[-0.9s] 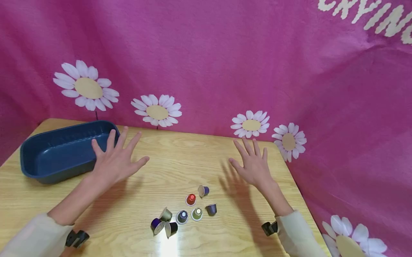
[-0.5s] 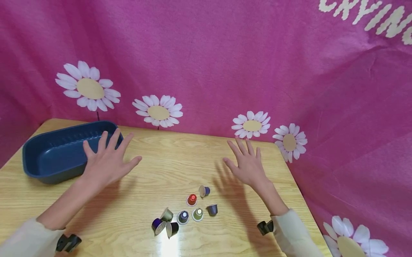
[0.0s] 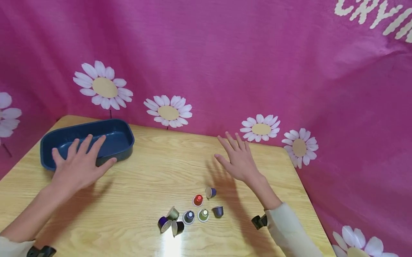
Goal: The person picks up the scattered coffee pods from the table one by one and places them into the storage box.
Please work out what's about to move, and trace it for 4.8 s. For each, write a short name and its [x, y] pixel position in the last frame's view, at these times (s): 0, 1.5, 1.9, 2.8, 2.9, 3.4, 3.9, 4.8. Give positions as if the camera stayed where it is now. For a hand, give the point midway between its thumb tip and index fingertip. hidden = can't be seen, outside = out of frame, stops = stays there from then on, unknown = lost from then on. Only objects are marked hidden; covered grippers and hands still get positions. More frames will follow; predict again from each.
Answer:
dark blue storage box: [88, 144] [88, 144] [88, 144] [89, 149] [89, 149] [90, 148] [99, 145] [128, 144]
left hand: [117, 147] [57, 150] [56, 152] [59, 155] [59, 154] [59, 152] [66, 149] [98, 147]
right hand: [219, 145] [141, 132] [135, 132] [138, 135] stops

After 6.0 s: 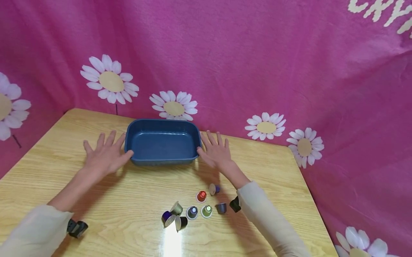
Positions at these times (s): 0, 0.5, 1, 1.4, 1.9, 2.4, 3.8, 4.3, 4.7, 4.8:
dark blue storage box: [163, 142] [174, 146] [186, 150] [194, 152] [201, 154] [205, 156] stops
left hand: [135, 142] [146, 144] [159, 147] [166, 149] [173, 150] [177, 151] stops
right hand: [202, 139] [212, 145] [224, 150] unknown

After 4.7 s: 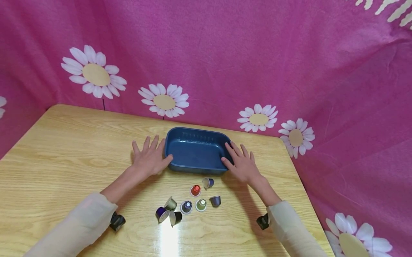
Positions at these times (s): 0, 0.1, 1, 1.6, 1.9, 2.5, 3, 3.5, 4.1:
dark purple coffee pod: [162, 214] [162, 214] [162, 214] [162, 214] [162, 213] [161, 211] [160, 201] [166, 178] [178, 155]

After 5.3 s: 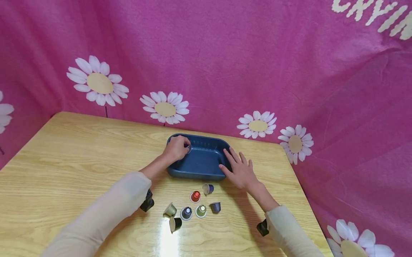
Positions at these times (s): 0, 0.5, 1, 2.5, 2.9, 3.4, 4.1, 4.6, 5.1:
olive green coffee pod: [170, 210] [170, 210] [170, 210] [170, 210] [170, 210] [171, 210] [175, 192] [184, 163] [196, 157]
left hand: [194, 145] [192, 146] [191, 147] [176, 188] [176, 201] [178, 206] [181, 188] [190, 160] [200, 154]

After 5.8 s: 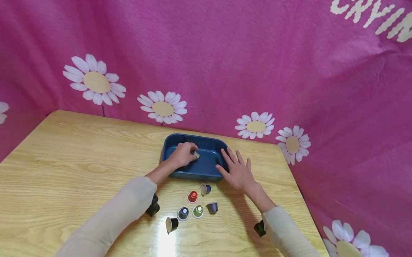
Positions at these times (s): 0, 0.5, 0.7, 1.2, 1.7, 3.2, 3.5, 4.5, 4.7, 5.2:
black coffee pod: [172, 225] [172, 225] [172, 225] [172, 225] [172, 225] [172, 225] [172, 225] [172, 223] [173, 223] [176, 208]
left hand: [201, 152] [198, 151] [195, 151] [194, 151] [200, 149] [180, 217] [180, 221] [180, 221] [180, 220] [183, 208]

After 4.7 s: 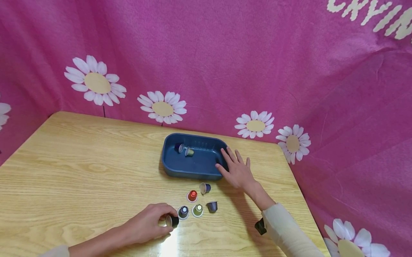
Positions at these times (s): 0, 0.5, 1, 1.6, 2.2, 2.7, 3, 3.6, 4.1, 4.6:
black coffee pod: [173, 221] [176, 207] [185, 178] [194, 155] [198, 148] stops
left hand: [180, 219] [182, 206] [190, 178] [200, 155] [204, 149] stops

